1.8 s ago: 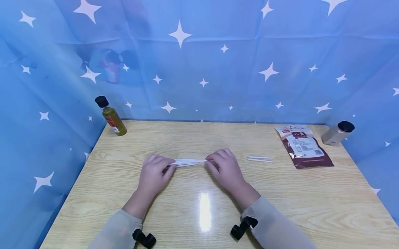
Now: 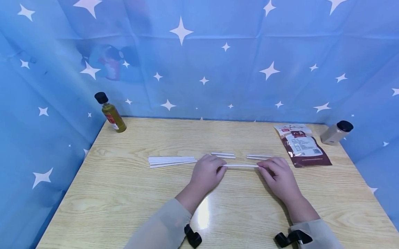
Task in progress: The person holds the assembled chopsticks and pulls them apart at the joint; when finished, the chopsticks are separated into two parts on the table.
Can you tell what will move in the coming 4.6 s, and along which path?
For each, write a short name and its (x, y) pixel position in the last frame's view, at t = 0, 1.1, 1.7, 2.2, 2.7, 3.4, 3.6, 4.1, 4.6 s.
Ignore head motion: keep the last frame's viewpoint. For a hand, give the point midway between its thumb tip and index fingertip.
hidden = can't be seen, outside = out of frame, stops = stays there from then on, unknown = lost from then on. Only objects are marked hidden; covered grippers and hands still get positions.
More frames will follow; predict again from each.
left hand: (231, 166) (236, 166) (235, 166) (232, 164) (228, 160) stops

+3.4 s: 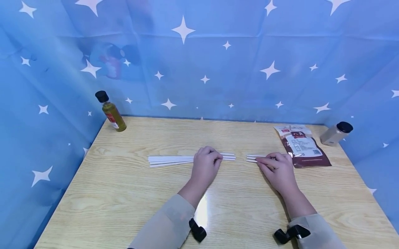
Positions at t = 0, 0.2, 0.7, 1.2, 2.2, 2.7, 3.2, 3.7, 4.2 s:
left hand: (227, 159) (227, 159) (227, 158) (228, 158) (220, 160) (195, 159) (172, 159) (161, 156) (163, 159)
right hand: (263, 162) (263, 162) (264, 161) (265, 162) (252, 156) (235, 153) (219, 154) (197, 157) (190, 158)

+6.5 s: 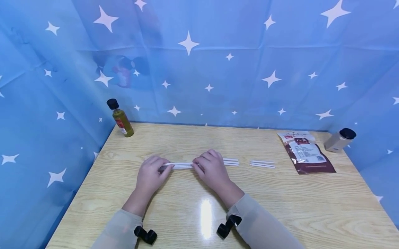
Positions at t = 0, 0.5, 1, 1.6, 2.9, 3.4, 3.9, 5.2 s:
white chopstick handle half: (171, 164) (177, 163) (185, 163) (194, 163) (220, 164) (233, 166) (236, 170) (232, 168)
white chopstick tip half: (191, 163) (198, 163) (205, 161) (215, 163) (241, 165) (253, 169) (256, 173) (259, 169)
left hand: (176, 165) (183, 164) (190, 163) (199, 163) (224, 164) (236, 167) (240, 171) (235, 168)
right hand: (197, 164) (204, 164) (211, 162) (220, 163) (247, 167) (258, 170) (261, 174) (267, 171)

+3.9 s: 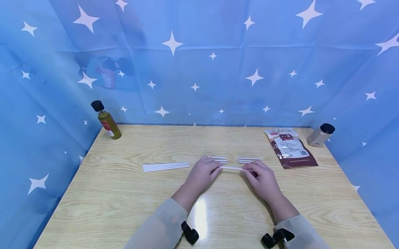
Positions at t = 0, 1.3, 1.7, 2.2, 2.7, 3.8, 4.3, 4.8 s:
white chopstick handle half: (224, 167) (220, 166) (219, 165) (219, 164) (219, 163) (216, 163) stops
white chopstick tip half: (243, 169) (246, 165) stops
left hand: (228, 168) (223, 165) (222, 164) (222, 163) (222, 162) (225, 163) (221, 162) (217, 163)
right hand: (248, 170) (254, 167) (254, 166) (253, 165) (253, 165) (255, 160) (250, 159) (240, 159)

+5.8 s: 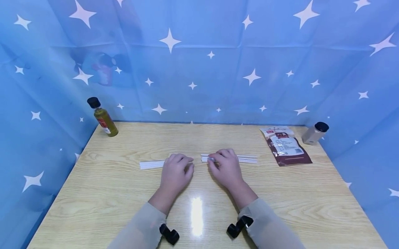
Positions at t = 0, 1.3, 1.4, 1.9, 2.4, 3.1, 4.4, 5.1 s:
white chopstick handle half: (152, 163) (152, 163) (152, 163) (157, 160) (157, 160) (157, 160) (161, 160) (167, 163)
white chopstick tip half: (175, 161) (175, 161) (175, 161) (176, 160) (177, 160) (178, 161) (181, 158) (186, 160)
left hand: (197, 162) (163, 161) (160, 161) (162, 162) (161, 162) (161, 162) (163, 160) (168, 162)
right hand: (214, 158) (183, 162) (183, 161) (185, 161) (186, 161) (187, 161) (186, 159) (190, 161)

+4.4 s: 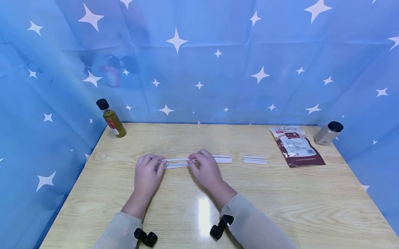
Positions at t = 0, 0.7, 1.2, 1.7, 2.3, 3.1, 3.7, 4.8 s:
white chopstick handle half: (167, 160) (173, 162) (178, 163) (186, 163) (197, 165) (216, 167) (227, 169) (225, 168)
white chopstick tip half: (188, 159) (193, 161) (199, 162) (207, 163) (217, 165) (237, 168) (247, 170) (246, 169)
left hand: (170, 160) (175, 163) (179, 163) (188, 164) (198, 165) (216, 167) (228, 169) (228, 169)
right hand: (193, 160) (197, 162) (203, 162) (211, 164) (222, 166) (241, 169) (253, 171) (252, 169)

